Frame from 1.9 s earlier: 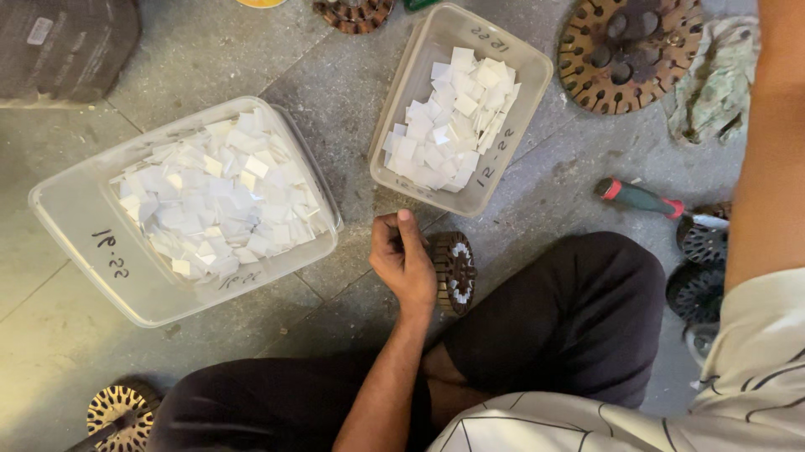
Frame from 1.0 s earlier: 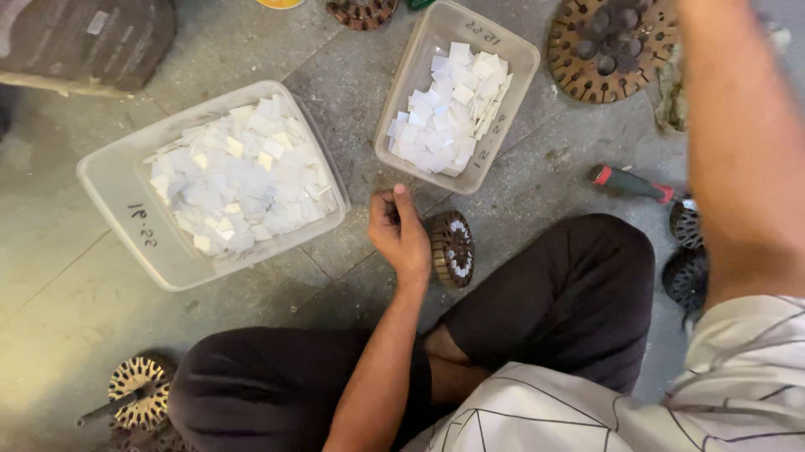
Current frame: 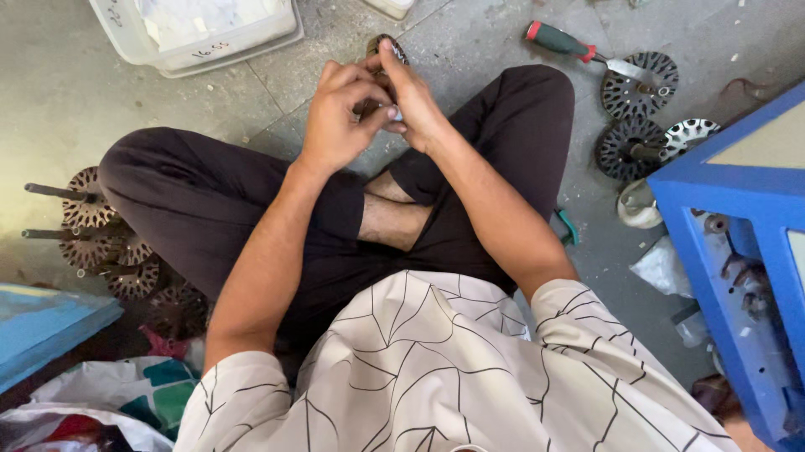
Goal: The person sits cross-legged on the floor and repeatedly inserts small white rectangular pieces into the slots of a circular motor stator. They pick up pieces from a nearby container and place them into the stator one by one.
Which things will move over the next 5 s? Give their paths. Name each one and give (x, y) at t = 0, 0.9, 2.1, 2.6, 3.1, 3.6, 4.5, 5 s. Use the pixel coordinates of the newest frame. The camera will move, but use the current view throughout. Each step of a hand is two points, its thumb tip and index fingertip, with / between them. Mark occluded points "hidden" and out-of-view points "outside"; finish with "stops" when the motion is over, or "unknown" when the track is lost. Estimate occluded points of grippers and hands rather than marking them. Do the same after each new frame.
slotted motor stator with white inserts: (387, 55) (387, 55) (389, 76) (381, 68) (382, 72) (380, 73) stops
small white insulation piece: (396, 116) (369, 58) (394, 55) (388, 64) stops
left hand: (388, 110)/(384, 95) (363, 57)/(357, 56) (381, 73)/(375, 55) (383, 73)/(382, 71) (376, 72)/(372, 60) stops
right hand: (391, 44)/(363, 70) (376, 57)/(381, 51) (397, 57)/(399, 49) (392, 69)/(392, 60) stops

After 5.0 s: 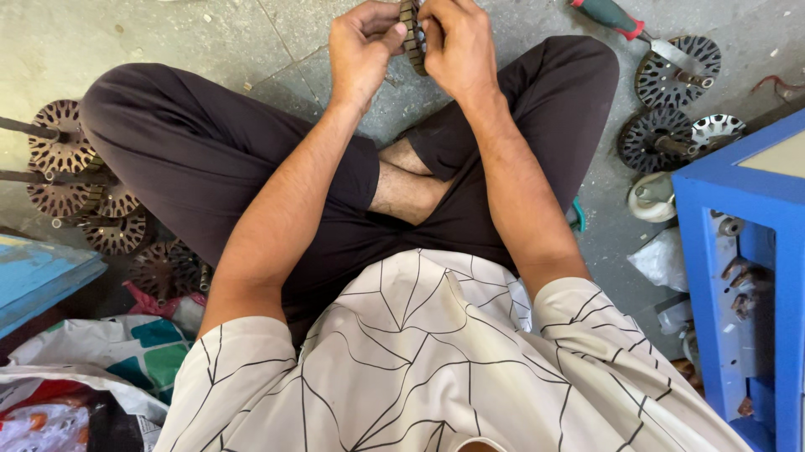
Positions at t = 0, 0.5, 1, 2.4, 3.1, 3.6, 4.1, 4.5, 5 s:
slotted motor stator with white inserts: (414, 33) (422, 35) (420, 36) (421, 56) (421, 56) (421, 56) (421, 56) (423, 48) (419, 45)
small white insulation piece: hidden hidden hidden (414, 2) (417, 6) (414, 24) (427, 12) (434, 10) (425, 23)
left hand: (402, 24)/(406, 10) (398, 20)/(404, 7) (400, 26)/(404, 10) (412, 6)/outside (408, 9)/(409, 7) (409, 23)/(408, 27) (416, 31)/(418, 12) (412, 16)/(408, 8) (410, 18)/(409, 6)
right hand: (429, 19)/(427, 16) (431, 23)/(436, 13) (423, 25)/(426, 16) (434, 2)/(434, 13) (424, 5)/(428, 11) (419, 19)/(429, 18) (431, 21)/(439, 10) (441, 16)/(455, 15) (429, 28)/(433, 15)

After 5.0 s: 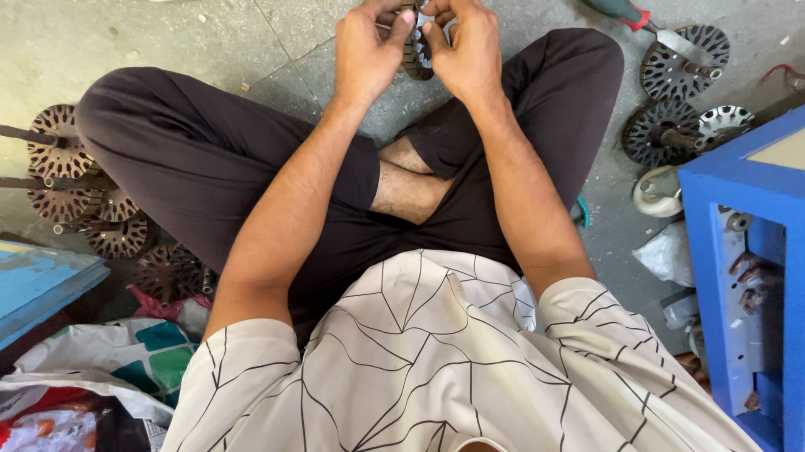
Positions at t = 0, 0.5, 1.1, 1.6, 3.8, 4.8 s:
slotted motor stator with white inserts: (418, 43) (409, 36) (420, 38) (417, 38) hidden outside
dark slotted motor stator with shaft: (684, 62) (684, 62) (684, 62) (684, 62) (684, 62) (711, 41)
left hand: (408, 14)/(408, 2) (407, 16)/(407, 5) (393, 17)/(403, 7) (395, 28)/(401, 11) (431, 56)/(439, 30) (451, 38)/outside

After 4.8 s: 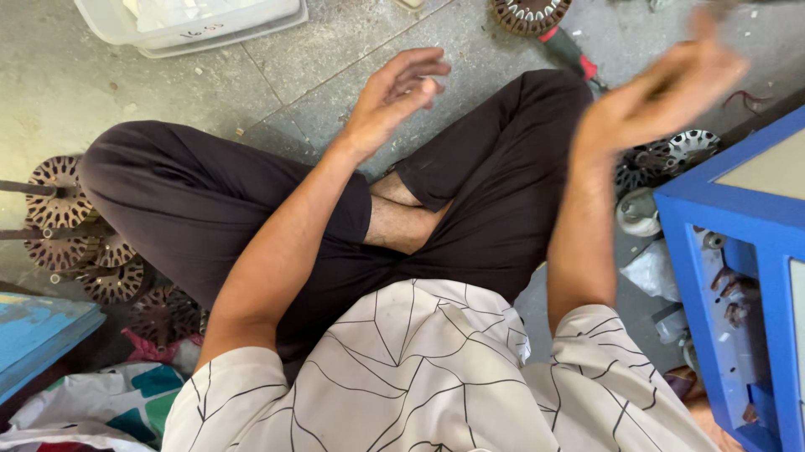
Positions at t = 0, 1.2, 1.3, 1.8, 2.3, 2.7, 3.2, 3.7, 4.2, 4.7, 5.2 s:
dark slotted motor stator with shaft: (667, 85) (389, 86) (389, 86) (389, 95) (389, 95) (389, 95) (389, 95) (381, 80) (378, 83) (375, 84) (384, 85)
small white insulation piece: hidden hidden (421, 50) (389, 53) (393, 48) (385, 62) (399, 53) (389, 68) stops
left hand: (433, 88)/(440, 50) (390, 83)/(375, 45) (367, 49)/(360, 47) (383, 48)/(384, 38) (387, 50)/(385, 43) (377, 62)/(374, 65) (370, 72)/(366, 53) (363, 58)/(363, 50) (365, 58)/(364, 51) stops
right hand: (673, 52)/(683, 33) (419, 50)/(417, 41) (414, 55)/(417, 50) (400, 55)/(402, 40) (402, 49)/(403, 45) (393, 63)/(396, 56) (401, 59)/(403, 45) (395, 71)/(394, 62) (393, 67)/(394, 62) (390, 72)/(391, 66) (393, 70)/(395, 69)

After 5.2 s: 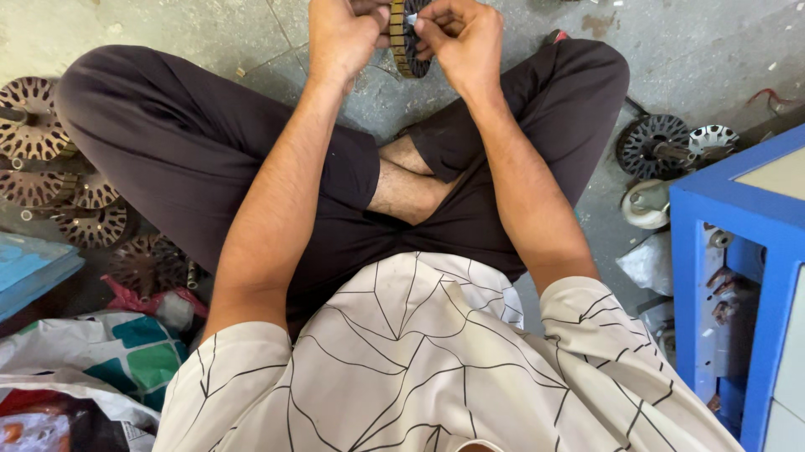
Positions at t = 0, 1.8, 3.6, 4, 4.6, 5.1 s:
dark slotted motor stator with shaft: (409, 35) (417, 36) (363, 12) (433, 32) stops
small white insulation piece: hidden hidden hidden hidden (451, 36) outside
left hand: (386, 9)/outside (422, 12)/(426, 2) outside (458, 34)/(462, 1) (453, 27)/(450, 18) outside
right hand: (419, 20)/(420, 19) (454, 28)/(452, 19) outside outside/(457, 7) outside/(436, 3) outside

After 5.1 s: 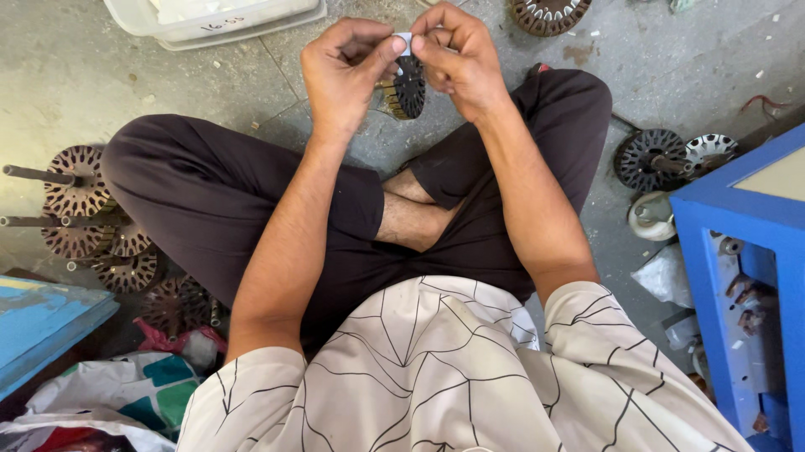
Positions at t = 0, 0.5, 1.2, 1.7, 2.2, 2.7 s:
dark slotted motor stator with shaft: (404, 85) (404, 85) (404, 85) (399, 80) (390, 72) (397, 74)
small white insulation piece: (404, 43) (407, 37) (399, 55) (406, 60) (405, 65) (405, 70)
left hand: (399, 40)/(389, 30) (400, 41)/(395, 33) (392, 58)/(387, 55) (394, 44)/(388, 59) (380, 56)/(385, 55) (386, 66)/(384, 54)
right hand: (415, 40)/(417, 39) (413, 39)/(418, 30) (399, 57)/(400, 37) (410, 63)/(411, 50) (407, 66)/(403, 58) (407, 67)/(409, 60)

